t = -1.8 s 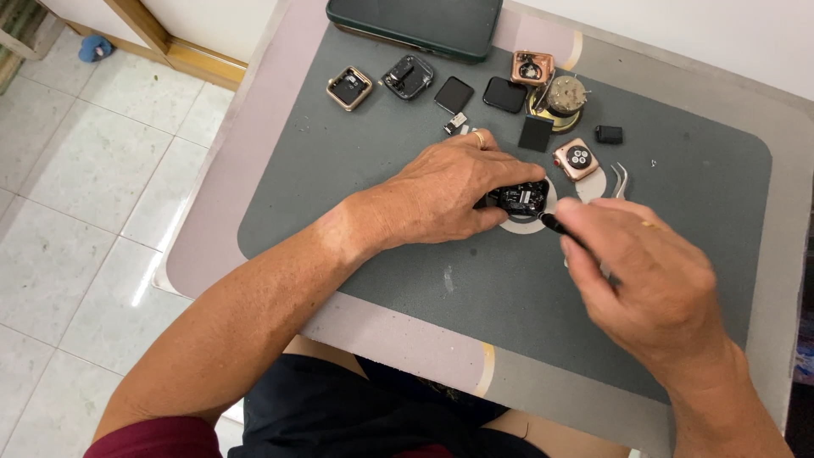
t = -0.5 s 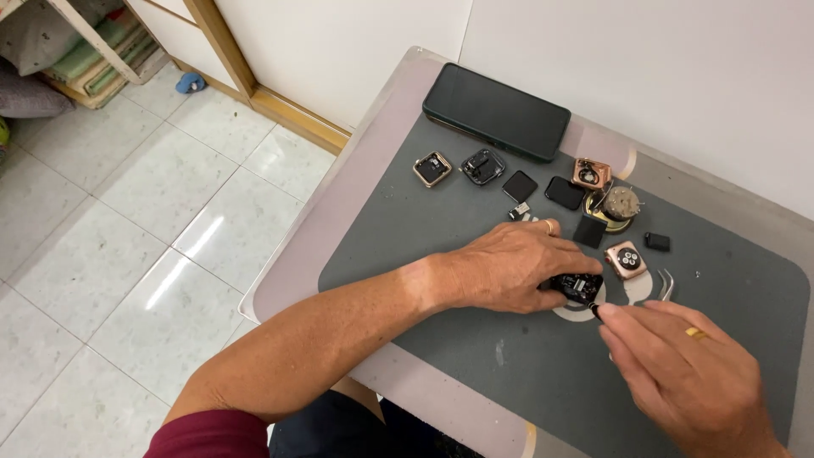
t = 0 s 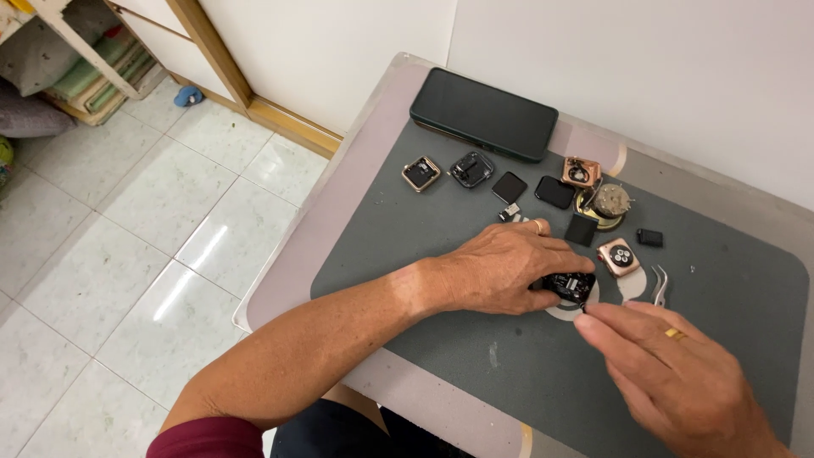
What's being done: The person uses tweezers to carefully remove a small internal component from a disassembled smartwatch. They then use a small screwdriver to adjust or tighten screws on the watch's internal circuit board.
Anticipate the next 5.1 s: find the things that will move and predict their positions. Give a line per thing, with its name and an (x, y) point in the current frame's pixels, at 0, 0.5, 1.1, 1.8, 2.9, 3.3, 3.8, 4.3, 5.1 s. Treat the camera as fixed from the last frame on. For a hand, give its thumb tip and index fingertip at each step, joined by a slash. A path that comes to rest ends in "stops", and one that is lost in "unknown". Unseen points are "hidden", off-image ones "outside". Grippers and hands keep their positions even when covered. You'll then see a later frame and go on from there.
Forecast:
black precision screwdriver: (585, 309) (598, 314) (608, 312) (613, 304) (602, 302) (602, 305) (619, 310) (604, 306) (617, 311)
right hand: (603, 352)/(584, 323) (605, 327)/(607, 310) (605, 319)/(620, 306) (621, 312)/(626, 295) (620, 316)/(612, 298) (613, 318)/(612, 304) (625, 310)/(626, 297) (602, 323)/(609, 301) (626, 316)/(623, 298)

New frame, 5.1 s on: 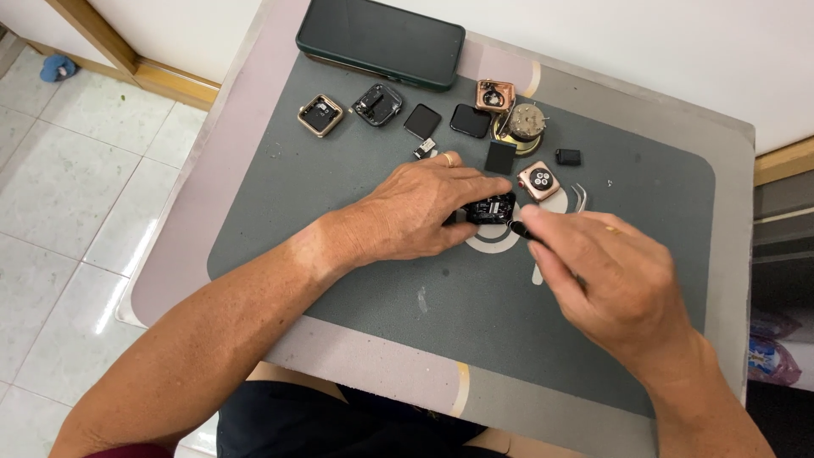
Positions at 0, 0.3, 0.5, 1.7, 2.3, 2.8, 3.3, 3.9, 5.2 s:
black precision screwdriver: (527, 233) (525, 236) (524, 235) (522, 234) (515, 236) (506, 230) (510, 233) (506, 229) (540, 242)
right hand: (537, 236)/(530, 217) (523, 242)/(531, 225) (538, 240)/(515, 227) (530, 234)/(532, 222) (525, 241)/(525, 228) (530, 249)/(506, 237) (514, 251)/(519, 227) (534, 246)/(515, 227) (523, 246)/(535, 211)

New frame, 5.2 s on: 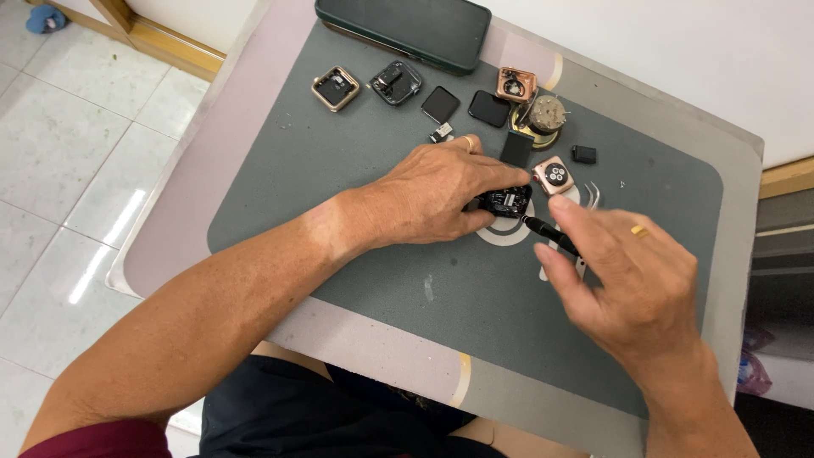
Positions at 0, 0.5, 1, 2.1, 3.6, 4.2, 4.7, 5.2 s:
black precision screwdriver: (560, 238) (565, 235) (551, 241) (544, 212) (531, 223) (526, 223) (546, 233) (572, 252)
right hand: (541, 240)/(559, 206) (568, 228)/(568, 195) (544, 235)/(552, 221) (540, 233)/(549, 217) (543, 234)/(541, 216) (544, 236)/(539, 220) (543, 235)/(554, 211) (546, 220)/(572, 190)

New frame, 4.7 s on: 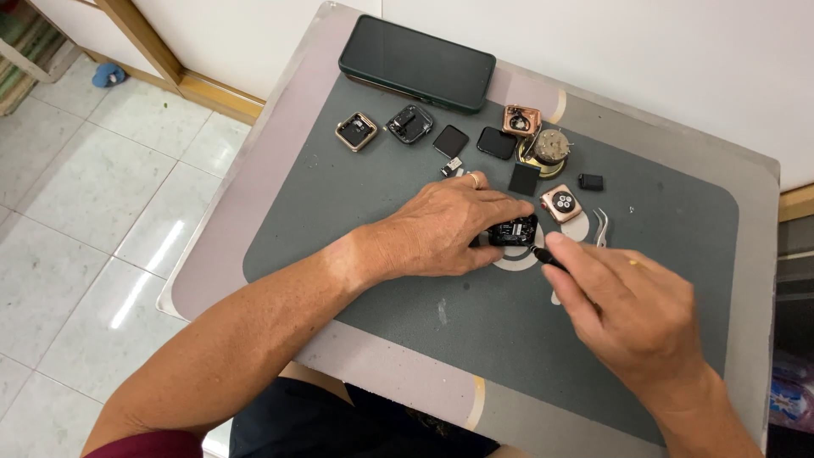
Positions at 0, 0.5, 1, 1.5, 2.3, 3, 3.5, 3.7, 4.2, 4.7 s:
black precision screwdriver: (551, 261) (578, 279) (550, 268) (563, 270) (539, 259) (573, 275) (561, 274) (571, 274) (563, 266) (531, 254)
right hand: (548, 263)/(557, 240) (552, 248)/(574, 220) (543, 259)/(550, 237) (548, 257)/(560, 242) (536, 269)/(542, 247) (549, 258)/(571, 229) (561, 265)/(560, 232) (550, 259)/(570, 236) (558, 256)/(563, 240) (545, 273)/(536, 249)

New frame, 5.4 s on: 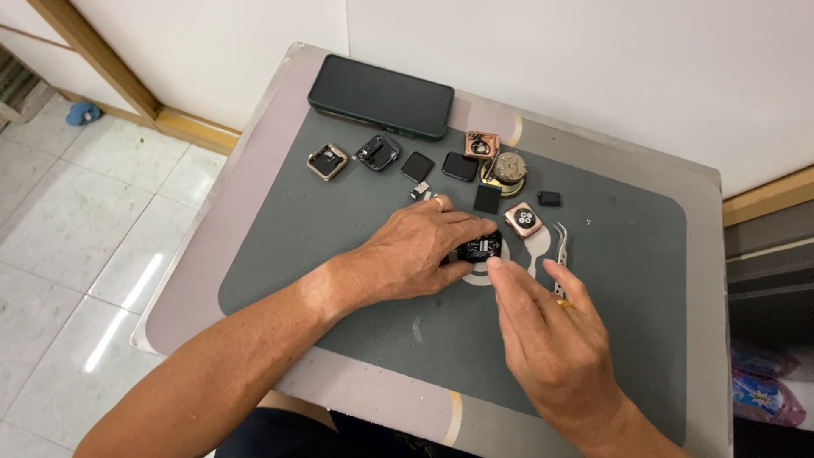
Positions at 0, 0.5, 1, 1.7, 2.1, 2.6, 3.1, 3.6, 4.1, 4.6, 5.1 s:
black precision screwdriver: hidden hidden (518, 280) (506, 278) (514, 279) (538, 285) (525, 285) (525, 286) (521, 286) (527, 286) (532, 285)
open black smartwatch with exposed circuit board: (480, 246) (479, 245) (481, 248) (482, 247) (481, 246) (482, 248) (483, 249) (482, 248) (481, 248) (477, 257) (483, 265)
left hand: (469, 266)/(493, 225) (467, 268)/(493, 222) (468, 266)/(494, 223) (470, 266)/(495, 225) (469, 264)/(494, 223) (470, 268)/(495, 226) (470, 268)/(495, 226) (471, 267)/(495, 224) (470, 266)/(494, 225) (468, 273)/(484, 238) (485, 288)/(468, 251)
right hand: (498, 285)/(497, 264) (493, 285)/(496, 264) (515, 279)/(517, 256) (506, 283)/(509, 263) (503, 281)/(515, 256) (513, 276)/(538, 240) (524, 280)/(519, 254) (505, 284)/(523, 255) (501, 286)/(516, 254) (502, 289)/(492, 274) (514, 281)/(537, 265)

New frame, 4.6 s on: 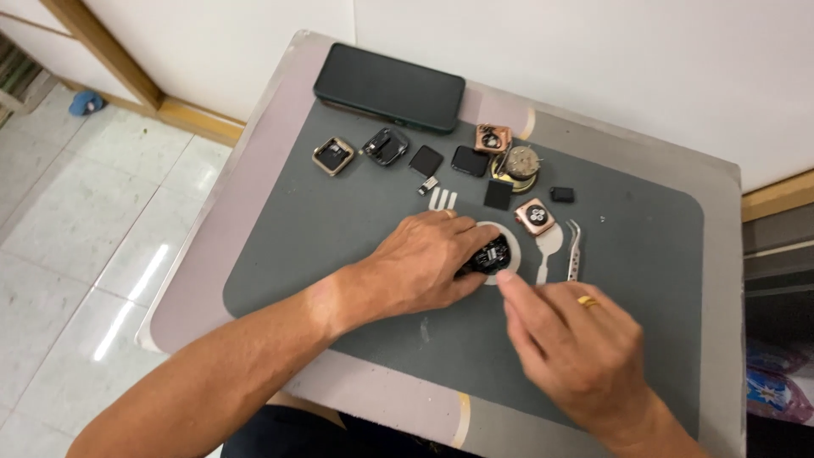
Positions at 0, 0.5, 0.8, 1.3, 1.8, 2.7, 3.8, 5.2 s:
black precision screwdriver: (540, 288) (546, 288) (541, 304) (552, 287) (554, 281) (547, 281) (558, 278) (583, 267)
left hand: (477, 273)/(494, 237) (494, 287)/(477, 249) (499, 285)/(483, 242) (495, 281)/(497, 232) (491, 282)/(494, 237) (491, 282)/(496, 237) (489, 284)/(500, 235) (478, 279)/(501, 233)
right hand: (513, 291)/(505, 277) (526, 283)/(551, 268) (531, 292)/(533, 270) (549, 277)/(559, 251) (553, 275)/(570, 247) (544, 282)/(551, 254) (550, 279)/(566, 233) (582, 265)/(610, 223)

